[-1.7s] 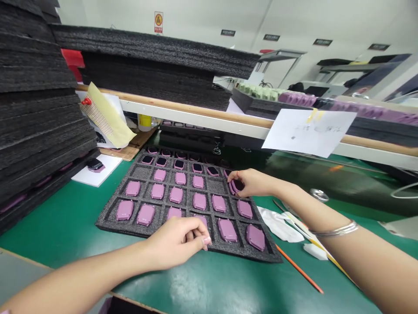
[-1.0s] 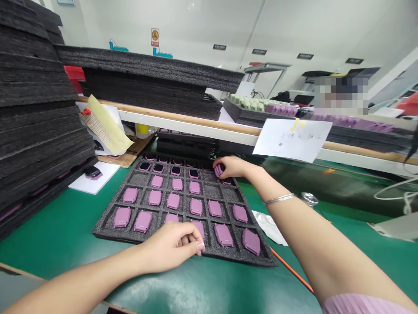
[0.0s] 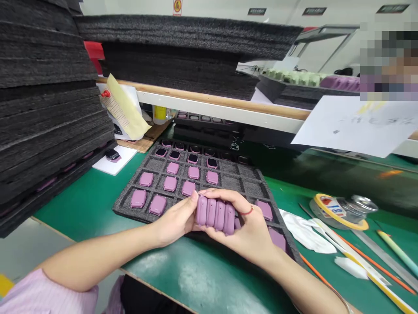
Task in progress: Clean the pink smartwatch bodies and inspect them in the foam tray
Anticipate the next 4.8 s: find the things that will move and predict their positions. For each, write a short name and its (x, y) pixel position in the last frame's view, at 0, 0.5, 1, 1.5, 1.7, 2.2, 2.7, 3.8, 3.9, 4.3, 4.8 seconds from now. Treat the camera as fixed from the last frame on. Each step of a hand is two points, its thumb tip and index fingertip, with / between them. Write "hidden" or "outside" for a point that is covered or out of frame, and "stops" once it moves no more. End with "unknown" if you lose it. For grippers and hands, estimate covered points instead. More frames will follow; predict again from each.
stack of pink smartwatch bodies: (216, 215) (217, 219) (218, 222) (218, 222) (216, 225) (210, 227) (211, 230) (215, 219) (214, 219) (217, 220) (209, 220)
left hand: (201, 189)/(220, 197) (208, 201)/(220, 208) (228, 252)/(223, 217) (227, 249)/(227, 220) (229, 254)/(229, 219) (226, 250)/(223, 214) (227, 252)/(227, 220) (235, 250)/(231, 212) (232, 248)/(229, 212) (218, 222)/(220, 204) (221, 226)/(214, 204)
right hand: (204, 220)/(205, 196) (201, 226)/(212, 186) (200, 239)/(211, 186) (200, 237)/(213, 182) (198, 239)/(212, 185) (195, 248)/(195, 196) (198, 255)/(195, 201) (196, 230)/(219, 173) (196, 230)/(219, 173) (197, 230)/(217, 173) (195, 226)/(206, 180)

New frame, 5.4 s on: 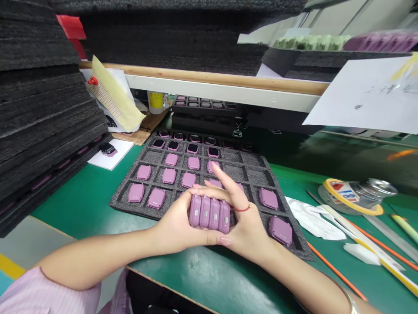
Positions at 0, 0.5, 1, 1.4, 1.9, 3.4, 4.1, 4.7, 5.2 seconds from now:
orange plastic pry stick: (336, 271) (336, 271) (295, 246) (250, 218) (253, 235) (317, 255) stops
small white wipe: (362, 254) (362, 254) (362, 254) (362, 254) (362, 254) (362, 254) (285, 218) (218, 217) (219, 216)
left hand: (233, 245)/(214, 194) (233, 244)/(211, 193) (232, 241)/(211, 194) (227, 234)/(214, 202) (225, 233)/(212, 203) (228, 233)/(211, 200) (230, 235)/(212, 204) (230, 237)/(215, 207) (228, 241)/(215, 208)

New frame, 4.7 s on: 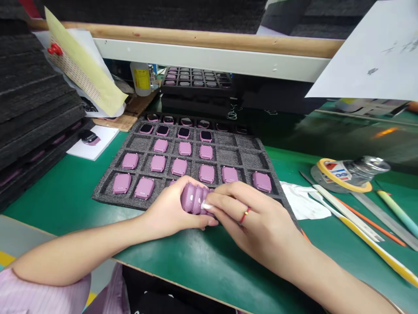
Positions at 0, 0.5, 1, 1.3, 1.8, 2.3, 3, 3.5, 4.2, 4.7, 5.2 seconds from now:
orange plastic pry stick: (306, 236) (306, 236) (306, 236) (306, 236) (306, 236) (306, 236) (321, 219) (274, 234) (265, 236) (350, 244) (293, 222)
small white wipe: (206, 206) (208, 205) (220, 202) (207, 202) (207, 200) hidden hidden hidden hidden hidden hidden
left hand: (219, 226)/(204, 195) (218, 229)/(204, 196) (220, 229)/(204, 195) (220, 229)/(204, 195) (221, 230)/(203, 196) (222, 230)/(205, 184) (222, 226)/(205, 189) (219, 223)/(204, 191) (221, 222)/(204, 190) (220, 224)/(202, 187) (223, 235)/(202, 186)
right hand: (218, 206)/(206, 215) (218, 207)/(206, 217) (223, 203)/(218, 203) (218, 206)/(207, 213) (220, 200)/(209, 206) (314, 210)/(322, 219) (263, 210)/(254, 216) (229, 221)/(222, 228) (227, 221)/(225, 236) (282, 215)/(272, 219) (306, 206)/(281, 195)

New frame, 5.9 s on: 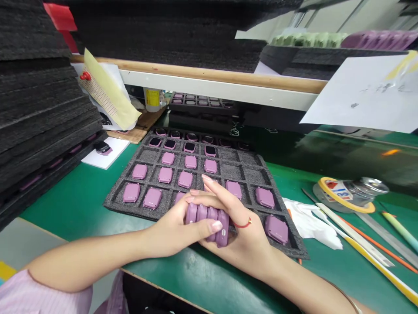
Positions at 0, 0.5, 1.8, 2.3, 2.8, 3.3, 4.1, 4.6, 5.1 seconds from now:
left hand: (228, 229)/(222, 209) (239, 263)/(218, 200) (231, 238)/(209, 199) (228, 235)/(211, 198) (223, 231)/(212, 198) (217, 225)/(218, 201) (231, 253)/(220, 203) (230, 242)/(218, 200) (221, 251)/(222, 211)
right hand: (195, 228)/(204, 179) (195, 233)/(207, 176) (191, 224)/(202, 171) (192, 221)/(198, 180) (191, 226)/(205, 177) (195, 232)/(214, 173) (196, 242)/(216, 181) (208, 220)/(187, 197) (241, 180)/(215, 182)

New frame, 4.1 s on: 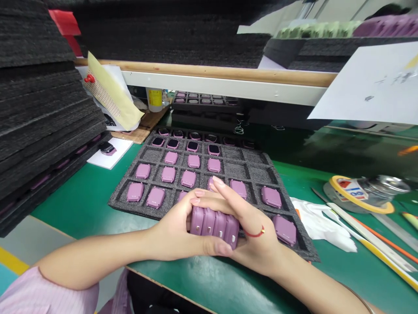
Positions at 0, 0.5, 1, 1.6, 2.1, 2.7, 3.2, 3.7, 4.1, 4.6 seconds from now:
stack of pink smartwatch bodies: (214, 227) (206, 217) (211, 230) (210, 225) (214, 224) (215, 217) (214, 218) (211, 217) (209, 217) (205, 213)
left hand: (234, 253)/(222, 202) (233, 241)/(221, 199) (224, 250)/(224, 210) (223, 242)/(224, 207) (228, 253)/(230, 201) (237, 253)/(234, 210) (238, 253)/(230, 206) (235, 250)/(219, 200) (234, 248)/(220, 203) (231, 238)/(219, 199)
right hand: (198, 241)/(217, 180) (210, 219)/(189, 196) (244, 179)/(217, 180) (229, 194)/(196, 188) (194, 243)/(200, 177) (197, 227)/(207, 183) (197, 229)/(209, 181) (196, 223)/(207, 173) (198, 223)/(211, 167) (209, 217)/(193, 191)

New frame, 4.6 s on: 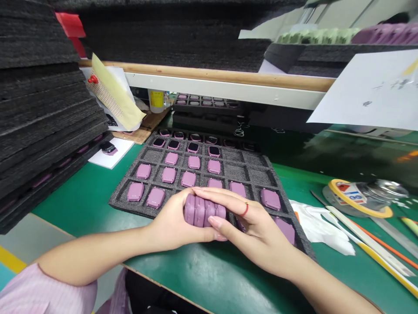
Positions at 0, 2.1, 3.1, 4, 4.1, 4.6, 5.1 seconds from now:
stack of pink smartwatch bodies: (204, 213) (189, 200) (202, 208) (202, 211) (203, 212) (204, 213) (202, 210)
clear protective film: hidden (256, 185) hidden (226, 202) (232, 197) (231, 171) (220, 207)
left hand: (230, 238)/(219, 200) (195, 196)/(196, 188) (196, 187)/(220, 199) (199, 193)/(221, 201) (198, 194)/(222, 200) (200, 199)/(219, 199) (197, 194)/(219, 197)
right hand: (209, 218)/(194, 192) (255, 176)/(249, 182) (204, 225)/(207, 188) (258, 222)/(231, 217) (249, 217)/(233, 213) (249, 206)/(228, 197) (253, 228)/(226, 213)

